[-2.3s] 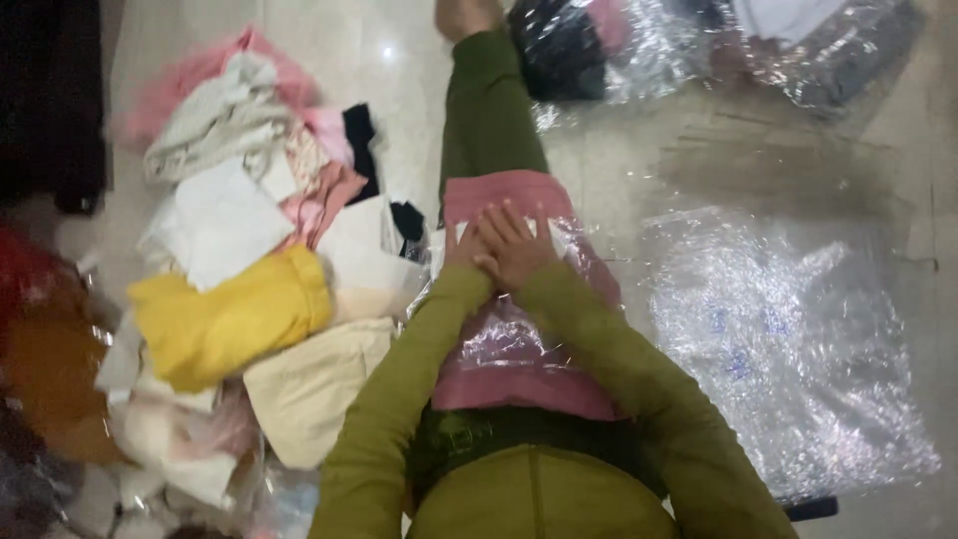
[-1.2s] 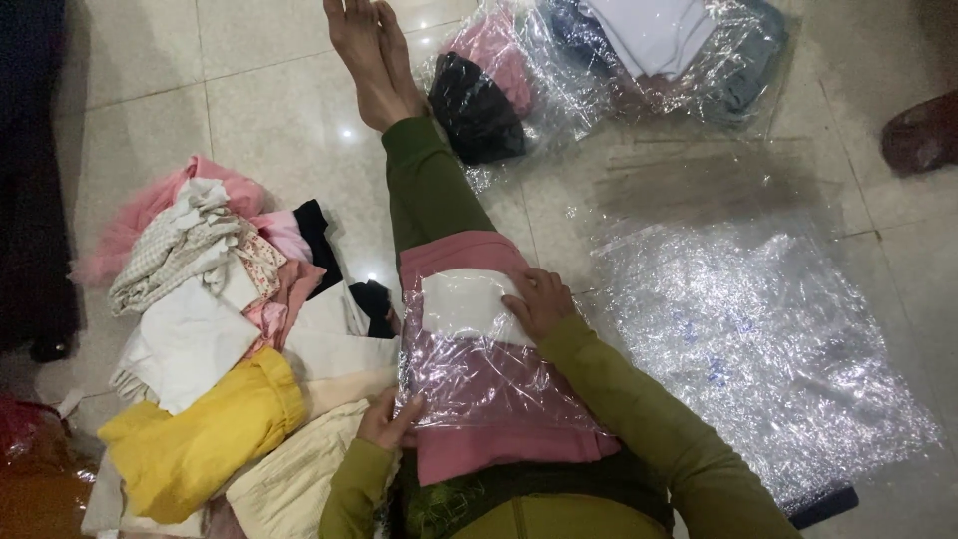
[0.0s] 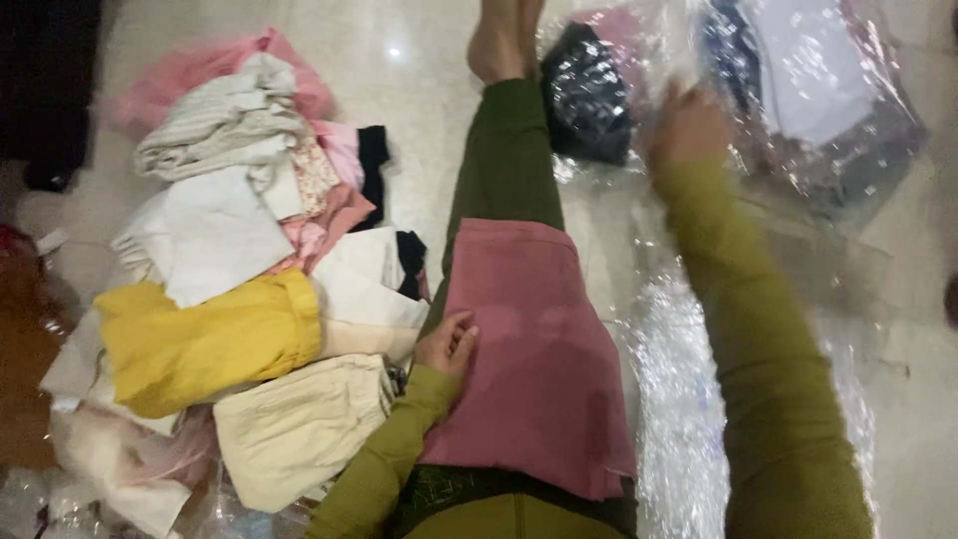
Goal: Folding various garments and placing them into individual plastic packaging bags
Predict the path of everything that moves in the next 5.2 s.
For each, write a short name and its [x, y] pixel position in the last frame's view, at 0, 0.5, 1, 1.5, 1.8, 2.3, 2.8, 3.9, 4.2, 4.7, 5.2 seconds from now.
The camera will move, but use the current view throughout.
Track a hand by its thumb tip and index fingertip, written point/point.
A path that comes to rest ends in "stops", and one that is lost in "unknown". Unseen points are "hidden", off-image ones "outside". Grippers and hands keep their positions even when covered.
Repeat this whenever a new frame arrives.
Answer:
folded off-white garment in clear bag: [669, 67] [574, 124] stops
folded white garment: [217, 235] [217, 235] [217, 235] [217, 235] [223, 239] [219, 219] [207, 208] [600, 335] [590, 357] [570, 359] [581, 363]
clear plastic packaging bag: hidden hidden hidden hidden hidden hidden hidden hidden [802, 431] [820, 428] [708, 371]
left hand: [475, 335]/[470, 317] [487, 325]/[484, 309] [513, 247]/[517, 233] [284, 208]/[234, 193] [256, 210]/[254, 212] [256, 222]/[234, 197] [270, 238]/[246, 220] [562, 374]/[540, 330] [553, 381]/[521, 317] [533, 379]/[510, 315] [640, 351]/[655, 303]
right hand: [658, 115]/[665, 102] [487, 309]/[478, 299] [496, 289]/[490, 278] [498, 307]/[489, 290] [498, 306]/[486, 293] [503, 312]/[491, 299] [502, 319]/[491, 303] [646, 362]/[650, 328] [736, 366]/[771, 377] [798, 403]/[803, 391] [604, 406]/[595, 383]

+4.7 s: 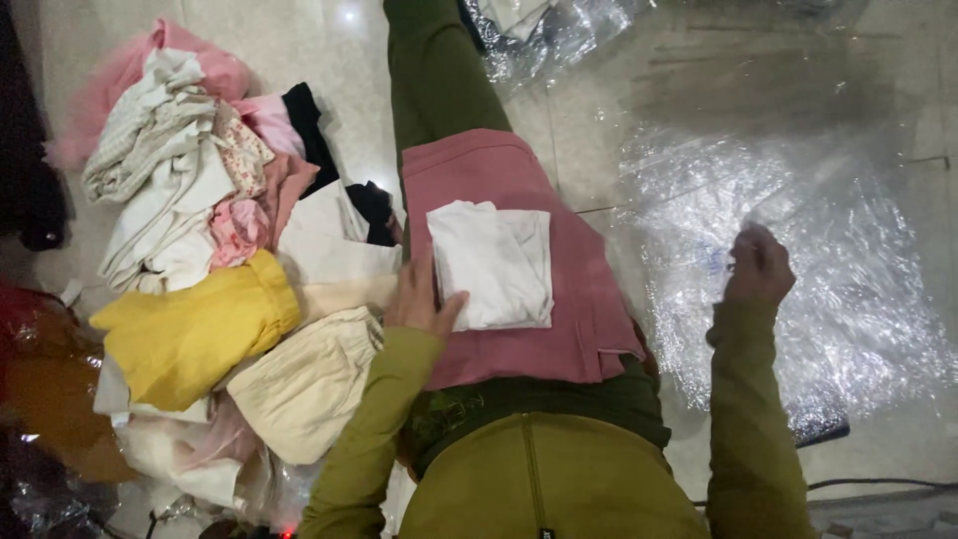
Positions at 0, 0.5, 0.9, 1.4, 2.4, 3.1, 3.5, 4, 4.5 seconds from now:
folded white garment: [493, 265] [461, 258] [461, 258] [461, 258] [569, 317] [550, 302] [534, 281] [439, 185] [431, 87]
clear plastic packaging bag: [771, 262] [620, 234] [576, 198] [459, 229] [450, 212] [456, 202] [437, 197] [424, 175] [444, 158]
left hand: [465, 295]/[427, 241] [521, 230]/[526, 176] [453, 226]/[488, 205] [459, 302]/[457, 278] [453, 224]/[456, 219] [495, 220]/[491, 192] [497, 235]/[494, 196] [521, 251]/[523, 214] [537, 257]/[538, 225]
right hand: [742, 244]/[746, 230] [531, 300]/[512, 280] [528, 271]/[530, 221] [474, 315]/[462, 295] [604, 284]/[585, 256] [572, 270]/[565, 243] [532, 255]/[533, 227] [483, 186]/[496, 178] [476, 104]/[454, 101]

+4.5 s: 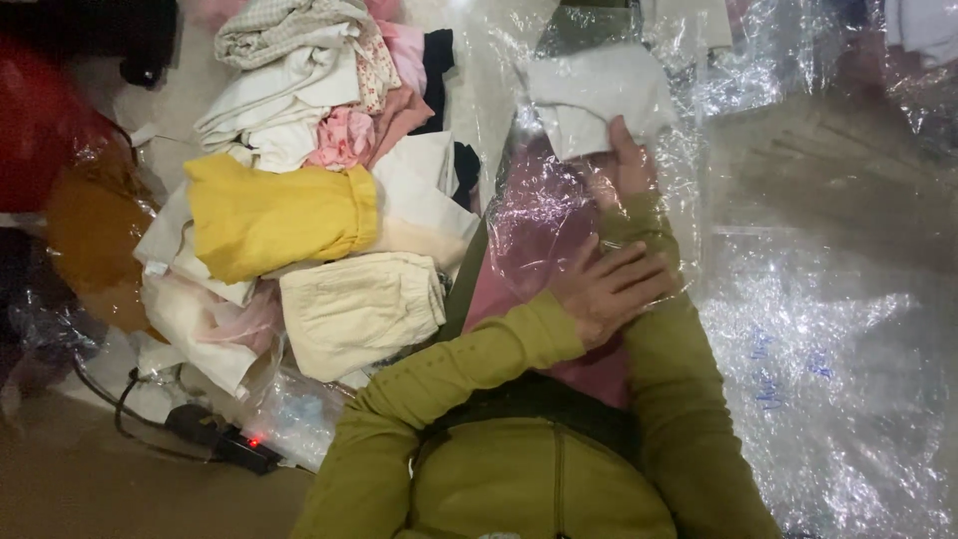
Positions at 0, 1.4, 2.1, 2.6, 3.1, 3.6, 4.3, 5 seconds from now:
folded white garment: [599, 99] [587, 163] [612, 235] [624, 243] [590, 249] [597, 249] outside [741, 28]
clear plastic packaging bag: [591, 172] [583, 239] [603, 241] [591, 243] [575, 255] [585, 271] outside [751, 56]
left hand: [653, 306]/[673, 277] [487, 260]/[494, 251] [529, 247]/[516, 204] [628, 229]/[626, 190] [581, 200]/[571, 168] [548, 184]/[519, 160] [511, 204]/[504, 190] [534, 203]/[522, 188]
right hand: [636, 132]/[608, 119] [722, 289]/[700, 256] [717, 309]/[707, 326] [662, 224]/[685, 195] [614, 188]/[626, 166] [634, 204]/[644, 183] outside [556, 250]/[541, 241]

